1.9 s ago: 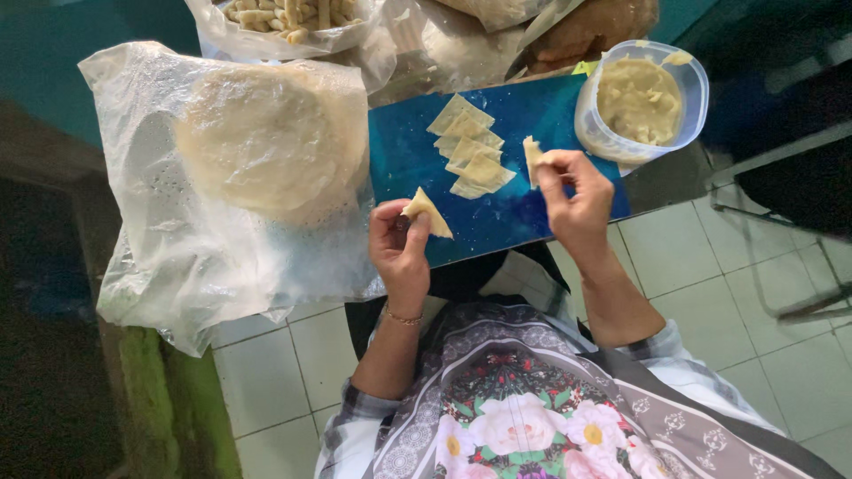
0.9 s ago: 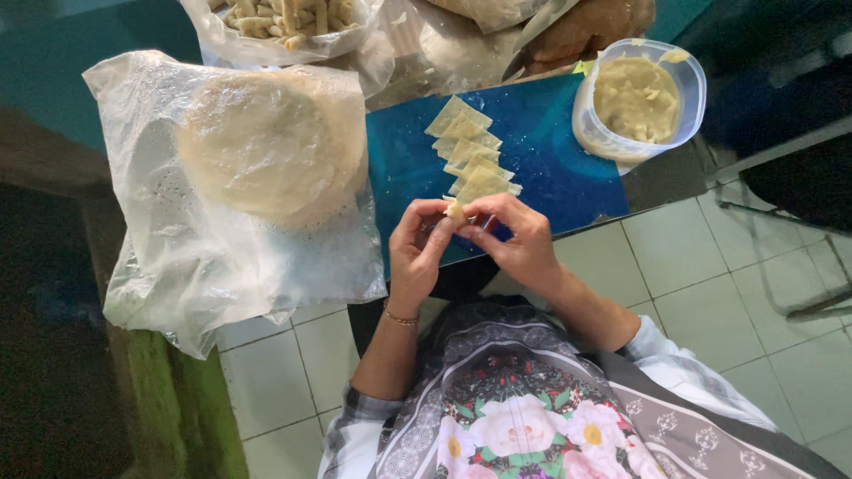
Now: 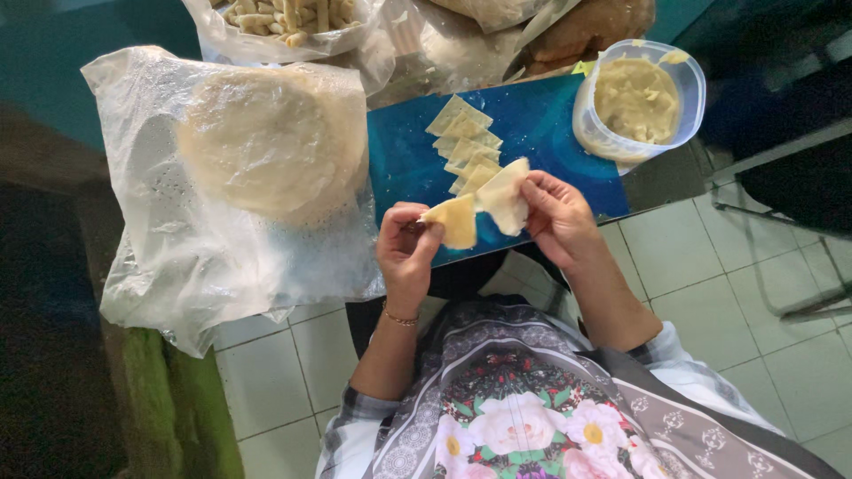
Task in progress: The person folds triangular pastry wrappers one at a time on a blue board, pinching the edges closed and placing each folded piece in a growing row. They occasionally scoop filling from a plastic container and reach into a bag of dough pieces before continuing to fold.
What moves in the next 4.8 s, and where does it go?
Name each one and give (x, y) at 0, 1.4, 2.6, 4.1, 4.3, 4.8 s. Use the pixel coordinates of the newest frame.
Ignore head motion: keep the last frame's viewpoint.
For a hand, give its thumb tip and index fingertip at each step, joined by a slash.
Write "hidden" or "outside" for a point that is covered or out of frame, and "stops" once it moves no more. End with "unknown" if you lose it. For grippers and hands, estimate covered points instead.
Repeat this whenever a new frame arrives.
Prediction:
yellow pastry wrapper: (454, 221) (449, 218) (453, 218) (457, 225) (457, 221) (437, 212)
pale pastry wrapper: (503, 194) (480, 192) (480, 192) (480, 192) hidden hidden
pale rounded pastry wrapper: hidden hidden hidden (479, 218) (506, 201) (485, 208)
left hand: (438, 226)/(425, 218) (442, 226)/(439, 220) (463, 236)/(458, 228) (445, 228)/(436, 226) (427, 219)/(420, 219) (412, 214)/(404, 214)
right hand: (531, 184)/(521, 182) (463, 236)/(465, 213) (471, 228)/(466, 220) (475, 231)/(478, 208) (520, 200)/(514, 188) (498, 220)/(503, 209)

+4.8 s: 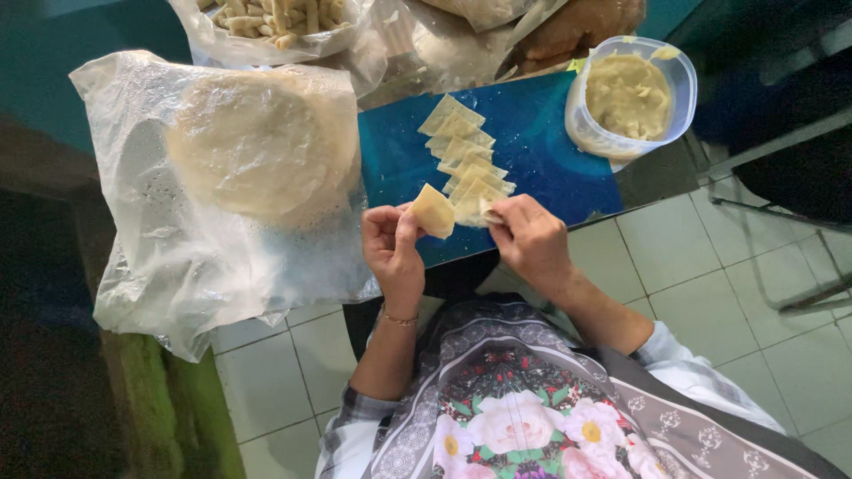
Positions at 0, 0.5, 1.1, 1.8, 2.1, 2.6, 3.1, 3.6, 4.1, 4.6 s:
yellow pastry wrapper: (431, 212) (437, 211) (470, 221) (553, 88) stops
pale rounded pastry wrapper: (477, 208) (478, 220) (493, 225) stops
left hand: (407, 214)/(399, 214) (414, 212)/(410, 212) (462, 238)/(445, 212) (466, 221)/(461, 210) (466, 221)/(461, 210) (467, 222)/(463, 212) (469, 220)/(465, 212) (471, 222)/(467, 214) (464, 195)/(459, 183) (454, 173)/(448, 148)
right hand: (493, 219)/(498, 207) (478, 228)/(487, 212) (485, 215)/(485, 205) (595, 111)/(603, 72) (607, 157)/(614, 136) (589, 160)/(595, 140) (552, 171)/(541, 148) (524, 177)/(471, 177) (509, 126)/(455, 132) (478, 84)/(444, 81)

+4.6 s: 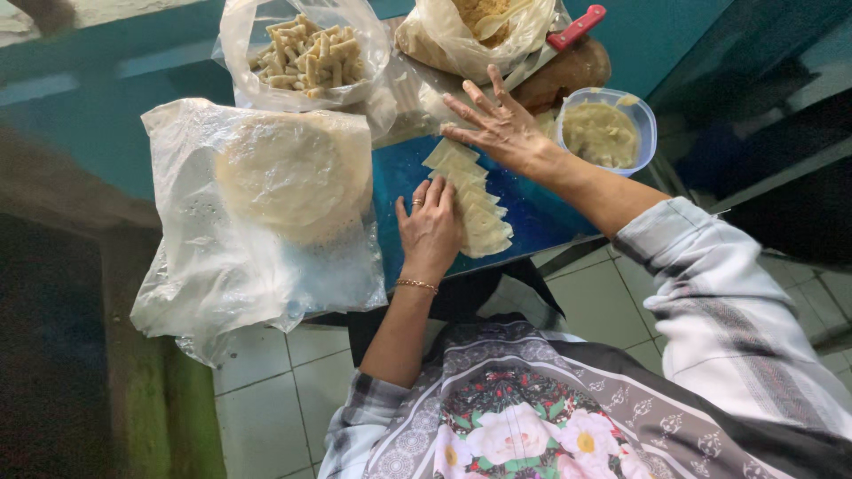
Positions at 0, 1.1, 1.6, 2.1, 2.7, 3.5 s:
left hand: (455, 207)/(449, 185) (477, 265)/(483, 252) (476, 263)/(480, 253) stops
right hand: (476, 132)/(445, 130) (517, 206)/(480, 202) (518, 197)/(472, 201) (492, 138)/(446, 136) (571, 204)/(614, 152) (577, 211)/(592, 186)

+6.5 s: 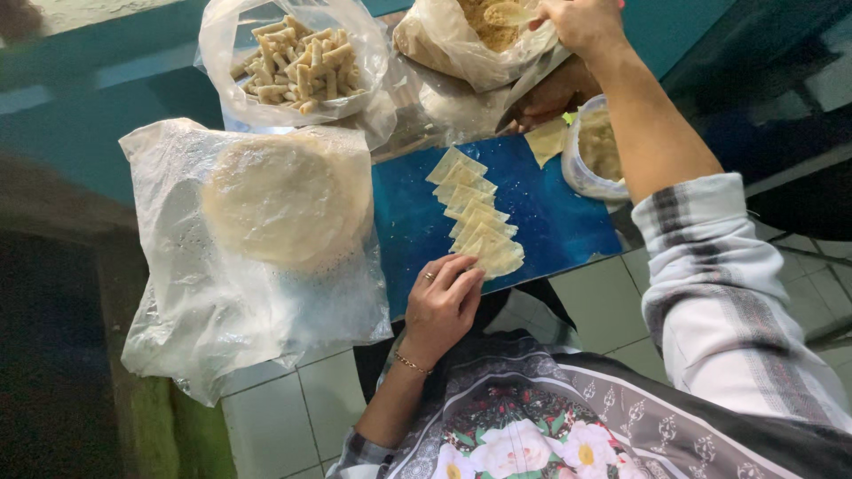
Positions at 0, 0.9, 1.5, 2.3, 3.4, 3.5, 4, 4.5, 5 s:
left hand: (478, 280)/(478, 272) (475, 277)/(484, 254) (477, 279)/(483, 259) (475, 266)/(460, 261) (464, 264)/(457, 262) (464, 266)/(458, 265) (472, 269)/(467, 261) (477, 276)/(476, 258) (476, 282)/(481, 263)

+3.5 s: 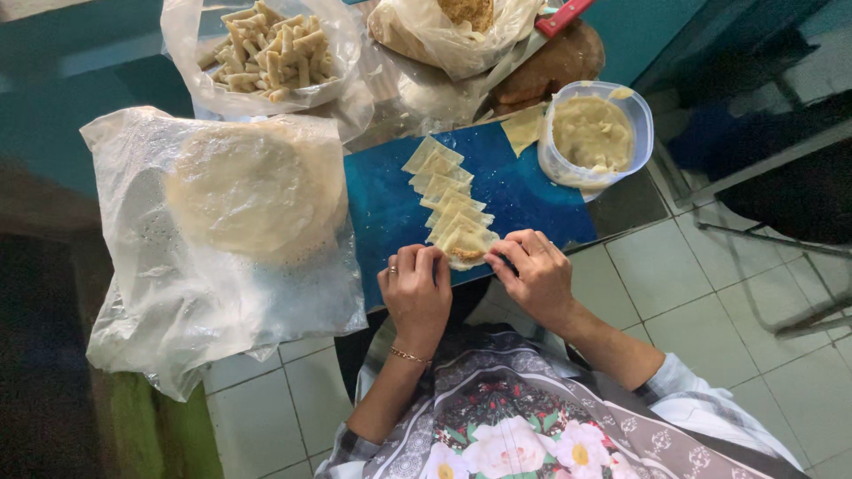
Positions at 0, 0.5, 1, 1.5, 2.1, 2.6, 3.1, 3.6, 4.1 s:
left hand: (444, 256)/(438, 256) (452, 260)/(446, 251) (458, 267)/(456, 248) (456, 272)/(460, 253) (452, 258)/(452, 252) (459, 251)/(457, 249) (456, 255)/(457, 250) (453, 254)/(454, 246) (449, 257)/(455, 242)
right hand: (487, 258)/(496, 249) (484, 265)/(491, 249) (478, 270)/(479, 248) (477, 277)/(472, 250) (470, 257)/(471, 249) (474, 253)/(472, 244) (466, 248)/(470, 241) (466, 246)/(469, 239) (474, 243)/(468, 232)

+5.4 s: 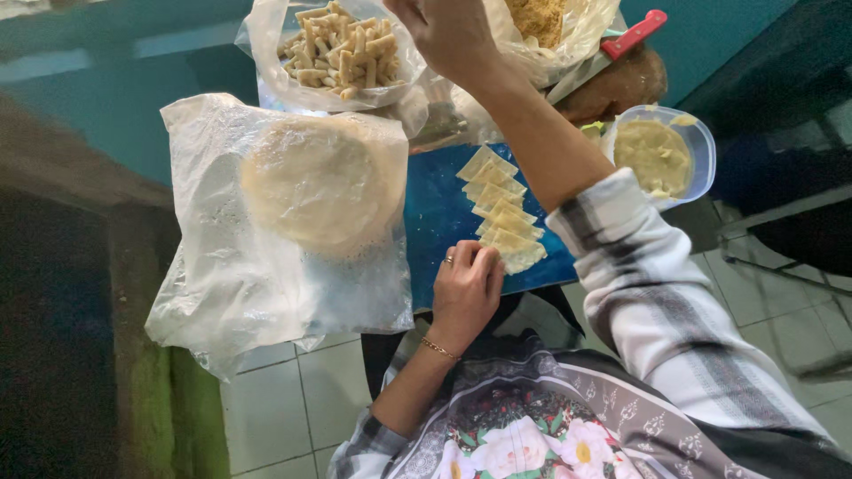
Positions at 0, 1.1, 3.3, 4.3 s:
right hand: (387, 1)/outside (613, 116)/(608, 106) unknown

